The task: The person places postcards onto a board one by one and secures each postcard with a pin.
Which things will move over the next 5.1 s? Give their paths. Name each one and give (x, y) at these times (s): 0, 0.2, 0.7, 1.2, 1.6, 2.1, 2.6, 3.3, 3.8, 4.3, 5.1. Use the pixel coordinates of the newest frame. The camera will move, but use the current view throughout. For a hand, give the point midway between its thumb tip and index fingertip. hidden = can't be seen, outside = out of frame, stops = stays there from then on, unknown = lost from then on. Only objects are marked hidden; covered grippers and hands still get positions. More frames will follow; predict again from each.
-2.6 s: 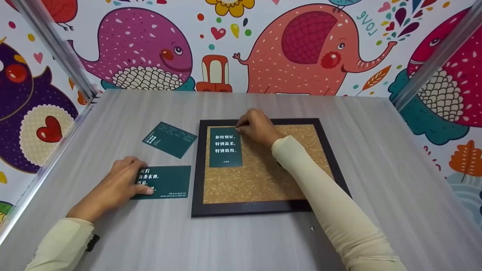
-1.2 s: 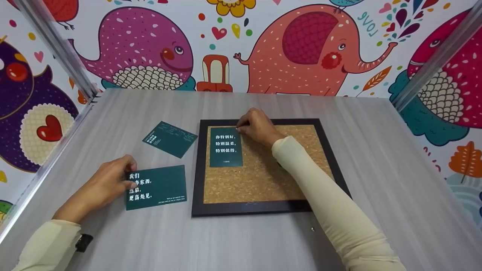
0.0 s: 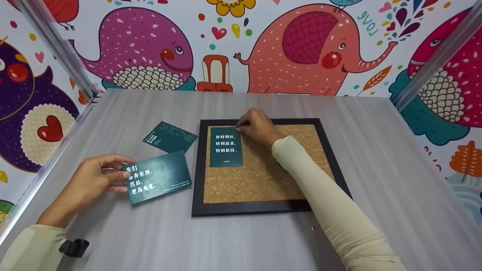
green postcard with four lines of large white text: (157, 178) (158, 177) (161, 173) (176, 172) (191, 174) (205, 176) (218, 179) (232, 180) (240, 181) (243, 182) (245, 184)
left hand: (133, 173) (133, 171) (135, 169) (150, 168) (165, 167) (182, 168) (195, 170) (210, 171) (219, 170) (224, 172) (226, 172)

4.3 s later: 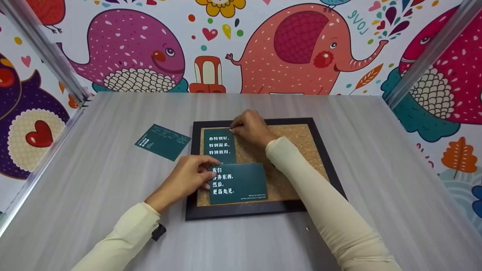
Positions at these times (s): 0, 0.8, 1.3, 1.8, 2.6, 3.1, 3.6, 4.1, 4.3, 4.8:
left hand: (217, 174) (220, 174) (220, 175) (218, 177) (220, 193) stops
right hand: (231, 131) (230, 132) (230, 132) (231, 132) (231, 132) (231, 132) (243, 135) (272, 158) (285, 172) (320, 205)

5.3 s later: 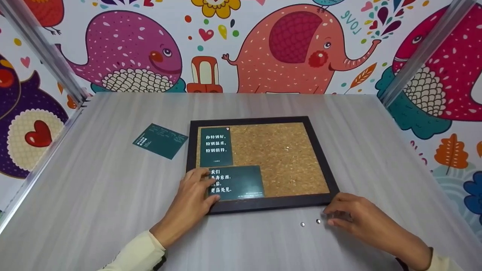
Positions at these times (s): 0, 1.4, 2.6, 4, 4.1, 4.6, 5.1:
silver thumbtack: (318, 221) hidden (311, 225) (299, 211) (296, 206) (285, 183) (275, 174)
right hand: (323, 225) (323, 230) (312, 233) (301, 218) (297, 214) (285, 191) (277, 183)

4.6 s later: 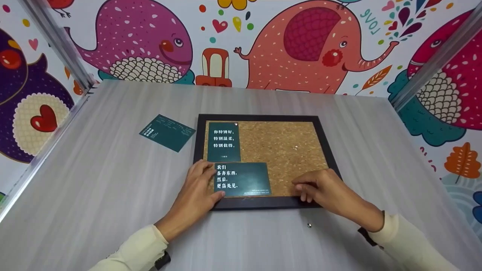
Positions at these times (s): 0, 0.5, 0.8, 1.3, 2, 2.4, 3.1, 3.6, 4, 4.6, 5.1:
silver thumbtack: (294, 183) (284, 173) (280, 168) (273, 165) (268, 163) (266, 164) stops
right hand: (293, 191) (285, 182) (280, 176) (272, 174) (270, 169) (266, 167) (263, 166) (263, 167) (262, 167) (262, 168) (265, 170)

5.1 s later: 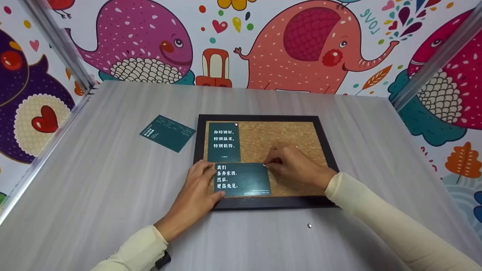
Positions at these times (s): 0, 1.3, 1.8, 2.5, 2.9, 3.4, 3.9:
left hand: (220, 185) (173, 154) (165, 149) (157, 142) (154, 143) (150, 144) (144, 138)

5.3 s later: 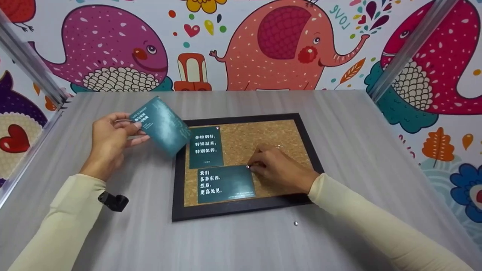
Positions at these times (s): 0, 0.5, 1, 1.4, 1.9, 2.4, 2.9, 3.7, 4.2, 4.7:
green postcard with small text and faint handwriting: (161, 126) (187, 127) (206, 129) (220, 131) (231, 134) (232, 132) (235, 134) (240, 138) stops
left hand: (137, 123) (163, 122) (183, 120) (200, 120) (212, 122) (216, 120) (219, 128) (227, 143) (235, 163) (236, 159)

